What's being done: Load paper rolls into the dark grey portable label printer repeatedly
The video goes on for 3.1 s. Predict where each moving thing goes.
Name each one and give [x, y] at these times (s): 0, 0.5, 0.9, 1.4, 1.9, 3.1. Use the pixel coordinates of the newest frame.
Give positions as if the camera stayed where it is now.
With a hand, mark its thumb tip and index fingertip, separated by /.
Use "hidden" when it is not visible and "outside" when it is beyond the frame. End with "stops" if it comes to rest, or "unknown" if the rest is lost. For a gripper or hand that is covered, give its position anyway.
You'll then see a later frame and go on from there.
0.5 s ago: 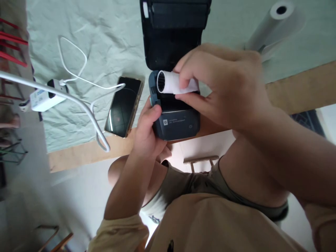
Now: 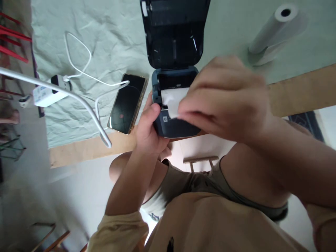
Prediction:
dark grey portable label printer: [176, 98] [178, 98] [169, 101] [175, 102] [173, 100] [177, 98]
thin paper roll with wide black core: [175, 99] [180, 99] [176, 126] [177, 123] [174, 119] [258, 46]
left hand: [156, 99]/[167, 98] [178, 116]/[168, 98] [145, 101]/[170, 98] [146, 98]/[166, 102] [144, 94]/[163, 97] [147, 93]/[167, 97]
right hand: [181, 107]/[182, 111] [211, 63]/[201, 22] [183, 104]/[177, 60] [185, 102]/[180, 63] [190, 105]/[187, 54] [236, 47]/[212, 34]

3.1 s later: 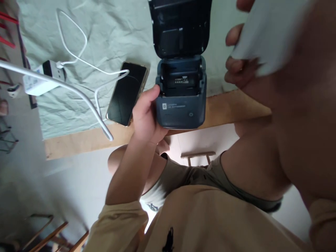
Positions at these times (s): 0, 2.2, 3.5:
dark grey portable label printer: [181, 87] [168, 95] [182, 91]
white paper roll with narrow core: hidden [234, 25] [190, 88]
left hand: [149, 80]/[170, 85] [156, 89]/[160, 90] [165, 84]/[173, 77]
right hand: [247, 31]/[222, 15] [210, 76]/[228, 1] [204, 88]/[190, 80]

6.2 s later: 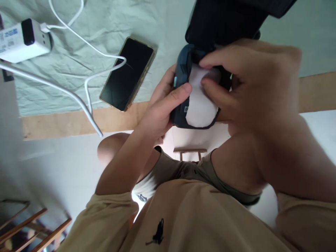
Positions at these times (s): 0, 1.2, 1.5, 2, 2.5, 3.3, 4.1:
dark grey portable label printer: [198, 84] [200, 84] [197, 83] [193, 82] [197, 88] [195, 85] [204, 89]
white paper roll with narrow core: [204, 84] hidden hidden hidden hidden hidden [310, 20]
left hand: [195, 79]/[196, 66] [188, 74]/[197, 70] [178, 73]/[192, 72] [174, 73]/[185, 71] [187, 80]/[192, 69] [184, 74]/[189, 72] [195, 85]/[204, 65]

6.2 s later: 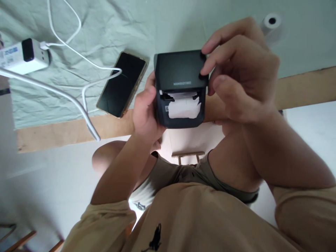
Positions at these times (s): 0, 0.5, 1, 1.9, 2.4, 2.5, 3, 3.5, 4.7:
dark grey portable label printer: [181, 87] [181, 91] [188, 94] [192, 91] [181, 87] [181, 85] [183, 90] [185, 85] [186, 86]
thin paper roll with wide black core: [184, 106] [186, 115] [189, 115] [188, 92] [281, 16] [254, 34] [226, 62] [228, 55] [228, 55]
white paper roll with narrow core: [270, 27] [270, 27] [270, 27] [270, 27] [270, 27] [270, 27] [270, 27] [280, 23] [211, 52]
left hand: [151, 80]/[167, 70] [170, 85]/[174, 76] [163, 86]/[173, 88] [177, 86]/[185, 81] [160, 81]/[171, 78] [158, 81]/[171, 80] [165, 83]/[175, 77] [166, 82]/[177, 73] [174, 84]/[177, 74]
right hand: [211, 84]/[201, 80] [187, 101]/[187, 58] unknown

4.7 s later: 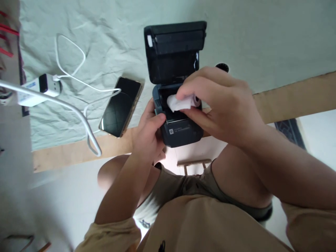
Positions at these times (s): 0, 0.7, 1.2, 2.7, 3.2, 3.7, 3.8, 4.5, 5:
dark grey portable label printer: [177, 109] [176, 111] [176, 110] [176, 114] [171, 111] [171, 111] [173, 109] [177, 112] [172, 107]
white paper roll with narrow core: [183, 102] [175, 99] [179, 108] [184, 139] [173, 134] [169, 130] [173, 114] [178, 115] [289, 43]
left hand: [165, 110]/[168, 98] [162, 110]/[165, 98] [160, 110]/[164, 97] [164, 112]/[168, 96] [143, 98]/[169, 97] [141, 100]/[167, 102] [150, 103]/[168, 104] [163, 107]/[169, 99] [153, 103]/[164, 101]
right hand: [189, 101]/[180, 100] [190, 98]/[190, 106] [191, 107]/[196, 115] [180, 117]/[178, 81] [182, 121]/[178, 73] unknown

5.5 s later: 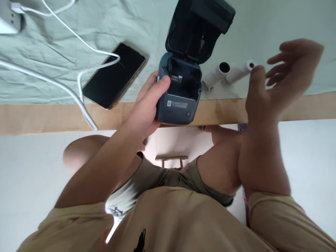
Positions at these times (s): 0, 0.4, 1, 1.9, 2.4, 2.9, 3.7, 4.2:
thin paper roll with wide black core: [217, 75] [212, 71] [200, 71] [182, 86] [179, 88] [175, 112] [172, 110] hidden
left hand: [166, 74]/[174, 76] [160, 75]/[174, 77] [168, 75]/[172, 70] [178, 97]/[172, 70] [179, 97]/[171, 75] [169, 87]/[165, 66] unknown
right hand: [244, 76]/[263, 50] [205, 81]/[207, 51] [199, 86]/[203, 44] [222, 67]/[229, 32] unknown

